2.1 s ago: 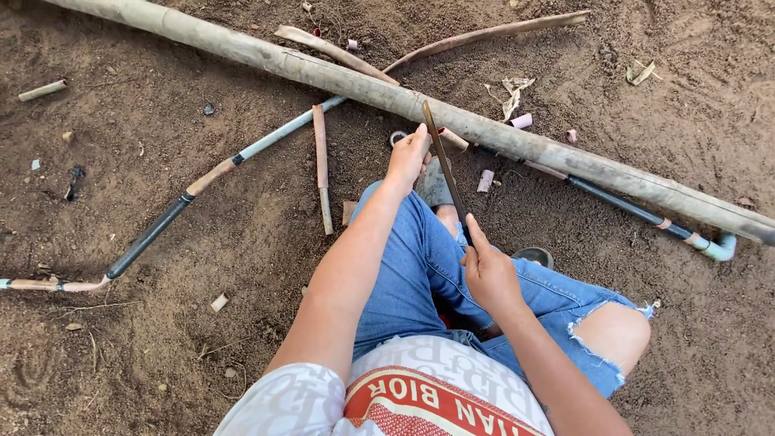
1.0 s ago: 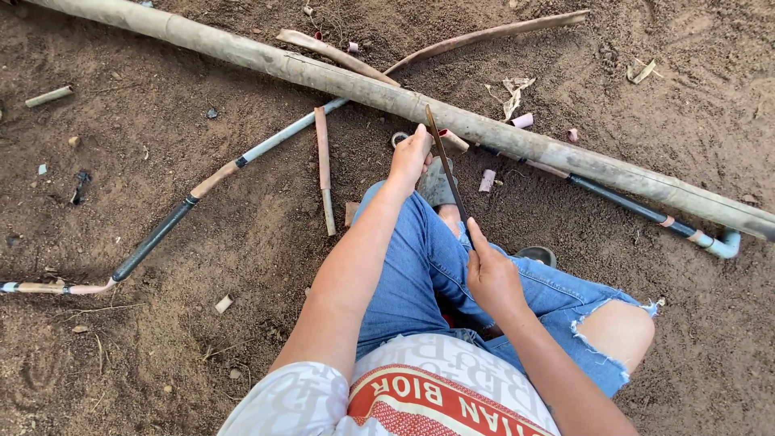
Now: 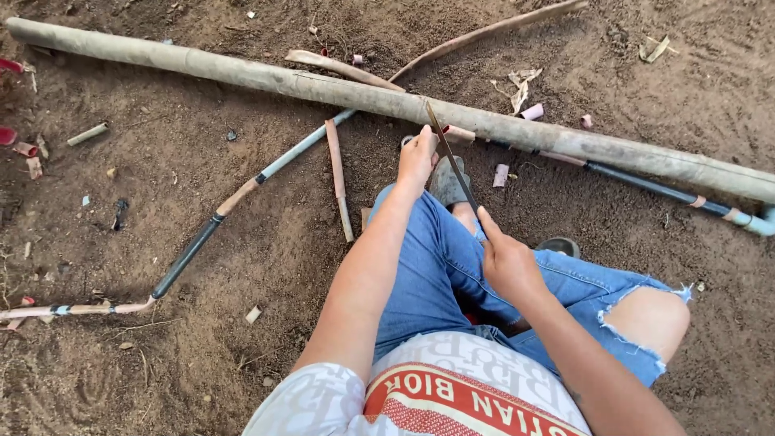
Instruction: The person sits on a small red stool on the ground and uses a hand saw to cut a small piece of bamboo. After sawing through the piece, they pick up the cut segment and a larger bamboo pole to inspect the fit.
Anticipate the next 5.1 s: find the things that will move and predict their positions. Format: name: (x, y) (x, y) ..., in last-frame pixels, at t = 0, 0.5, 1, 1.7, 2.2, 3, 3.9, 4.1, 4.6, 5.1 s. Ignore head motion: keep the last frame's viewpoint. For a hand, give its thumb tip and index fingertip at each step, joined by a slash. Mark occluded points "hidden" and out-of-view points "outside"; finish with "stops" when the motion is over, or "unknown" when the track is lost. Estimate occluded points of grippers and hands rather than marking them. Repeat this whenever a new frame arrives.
short pinkish bamboo-like tube: (442, 133) (440, 131) (432, 122) (435, 112) (440, 121) (443, 130) (436, 118) (435, 117) (450, 132) (441, 125)
left hand: (427, 127)/(440, 145) (424, 126)/(439, 136) (419, 117)/(434, 129) (424, 112)/(437, 130) (426, 116)/(435, 137) (437, 134)/(440, 144) (428, 123)/(431, 135) (429, 124)/(431, 138) (438, 128)/(437, 152) (430, 123)/(434, 148)
right hand: (492, 243)/(483, 207) (490, 254)/(481, 215) (489, 251)/(479, 213) (480, 246)/(477, 208) (483, 244)/(486, 213) (478, 246)/(477, 211) (478, 238)/(475, 199) (477, 236)/(474, 199) (476, 229)/(475, 195) (479, 238)/(478, 203)

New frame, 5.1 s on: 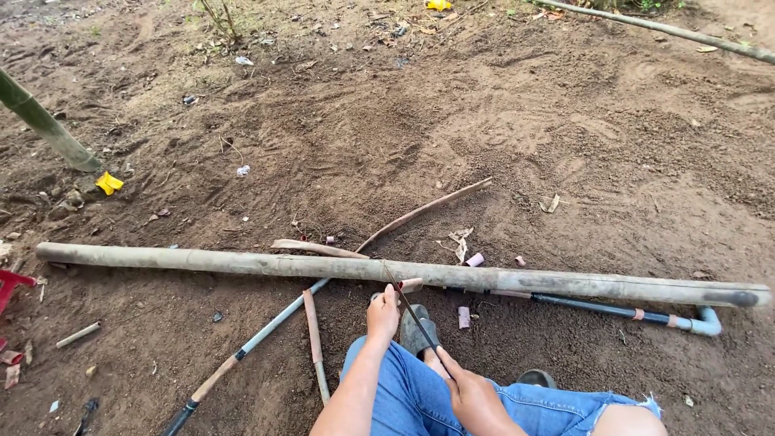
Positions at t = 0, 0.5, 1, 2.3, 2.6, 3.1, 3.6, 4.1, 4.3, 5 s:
hand saw with black handle: (417, 320) (418, 321) (422, 327) (418, 309) (422, 317) (419, 310) (422, 305) (427, 309) (419, 307) (422, 324)
short pinkish bamboo-like tube: (398, 287) (399, 284) (399, 284) (415, 293) (411, 291) (413, 292) (419, 297) stops
left hand: (389, 287)/(398, 306) (388, 286)/(395, 302) (389, 285)/(397, 301) (403, 291)/(405, 307) (397, 288)/(404, 303) (402, 291)/(407, 309) (407, 294)/(407, 309) (409, 294)/(406, 313) (407, 293)/(403, 313) (403, 293)/(400, 313)
right hand: (450, 383)/(442, 349) (453, 390)/(444, 352) (457, 395)/(450, 356) (441, 362)/(434, 329) (449, 379)/(444, 346) (442, 364)/(436, 330) (445, 362)/(439, 327) (452, 369)/(445, 333) (438, 360)/(435, 328) (448, 388)/(443, 351)

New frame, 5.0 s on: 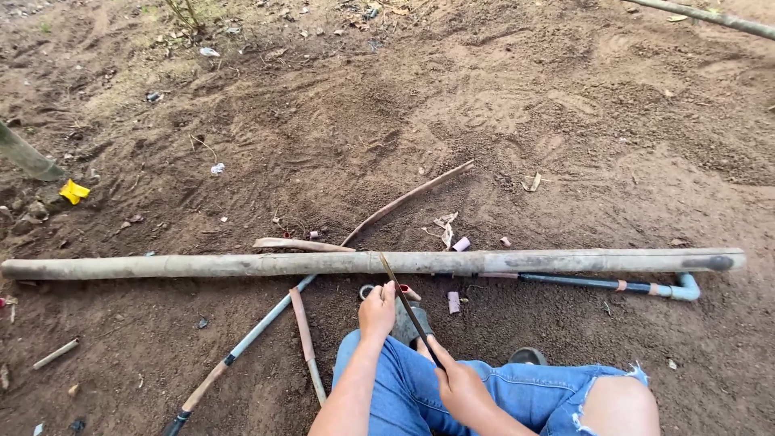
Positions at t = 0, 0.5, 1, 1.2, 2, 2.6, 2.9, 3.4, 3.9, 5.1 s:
hand saw with black handle: (411, 314) (410, 308) (409, 299) (421, 317) (417, 298) (418, 304) (420, 315) (412, 314) (407, 309) (424, 303)
right hand: (440, 375)/(433, 339) (435, 369)/(429, 332) (435, 357)/(428, 323) (451, 378)/(444, 342) (438, 356)/(433, 320) (439, 364)/(435, 327) (447, 382)/(443, 344) (444, 383)/(437, 342) (438, 378)/(431, 335) (449, 370)/(445, 329)

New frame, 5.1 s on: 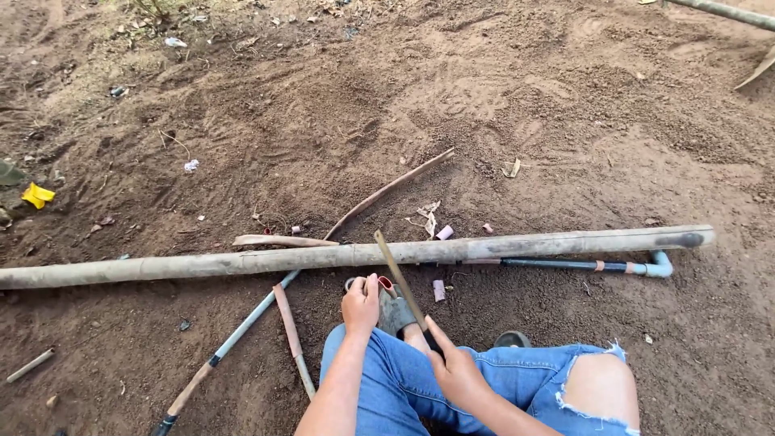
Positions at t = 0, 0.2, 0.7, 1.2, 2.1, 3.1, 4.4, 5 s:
hand saw with black handle: (408, 294) (403, 279) (406, 293) (411, 293) (400, 306) (402, 304) (401, 311) (398, 311)
short pinkish bamboo-like tube: (380, 282) (382, 284) (383, 285) (381, 286) (375, 288) (380, 284) (384, 292) (385, 300)
left hand: (373, 278)/(373, 294) (375, 279)/(376, 290) (382, 281)/(378, 290) (381, 284)/(377, 286) (383, 288)/(381, 287) (384, 292)/(380, 293) (374, 291)/(386, 291) (375, 293)/(386, 297)
right hand: (434, 359)/(429, 319) (427, 344)/(422, 304) (428, 357)/(427, 315) (430, 354)/(436, 314) (428, 362)/(428, 330) (423, 365)/(425, 341) (433, 375)/(421, 360) (431, 371)/(421, 357)

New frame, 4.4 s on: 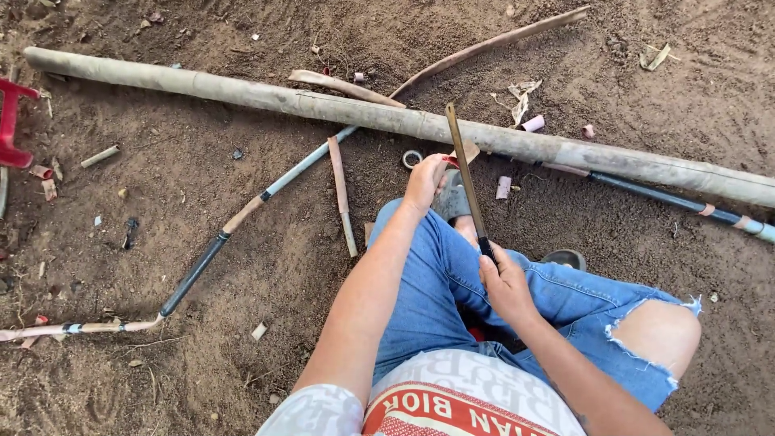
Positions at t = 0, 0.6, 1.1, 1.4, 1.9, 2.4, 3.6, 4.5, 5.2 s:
hand saw with black handle: (469, 187) (465, 185) (461, 178) (462, 172) (459, 163) (461, 168) (459, 176) (458, 170) (456, 180)
short pinkish bamboo-like tube: (452, 160) (450, 169) (449, 170) (453, 171) (456, 177) (460, 179) (455, 171) (455, 176) (445, 163)
left hand: (441, 155)/(453, 159) (442, 159)/(453, 165) (440, 160)/(450, 165) (444, 156)/(455, 169) (448, 160)/(456, 174) (455, 164)/(460, 177) (453, 153)/(451, 169) (449, 161)/(449, 175) (434, 144)/(440, 157)
right hand: (486, 258)/(476, 240) (484, 254)/(476, 237) (481, 241)/(475, 225) (483, 239)/(477, 222) (475, 224)/(471, 208) (478, 230)/(474, 214) (476, 246)/(470, 229) (473, 227)/(468, 215) (474, 245)/(477, 209)

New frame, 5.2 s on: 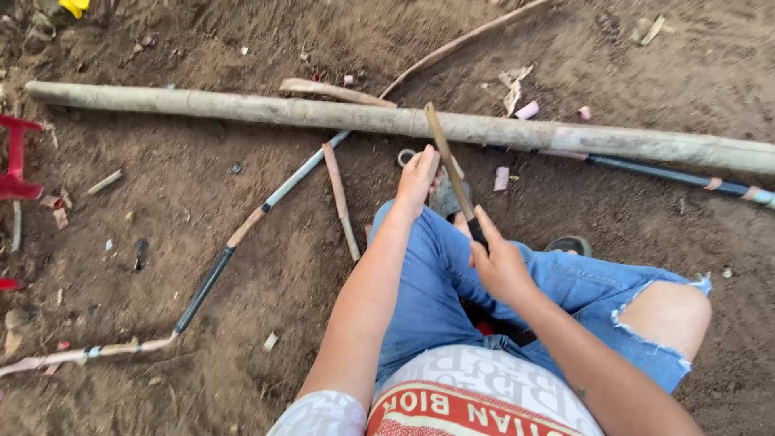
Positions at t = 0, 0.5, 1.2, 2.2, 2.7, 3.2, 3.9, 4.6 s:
hand saw with black handle: (455, 180) (461, 181) (468, 166) (470, 173) (474, 174) (473, 176) (474, 163) (472, 175)
short pinkish bamboo-like tube: (444, 163) (449, 155) (463, 160) (466, 163) (470, 165) (472, 164) (474, 167) (470, 161)
left hand: (431, 145)/(439, 158) (444, 146)/(438, 161) (458, 153)/(448, 166) (459, 155)/(449, 172) (461, 156)/(450, 173) (462, 155)/(451, 175) (466, 161)/(454, 175) (463, 155)/(449, 173)
right hand: (477, 245)/(478, 209) (476, 247)/(481, 207) (483, 227)/(484, 192) (481, 231)/(486, 195) (485, 231)/(490, 194) (484, 234)/(490, 196) (478, 216)/(487, 182) (482, 239)/(491, 198)

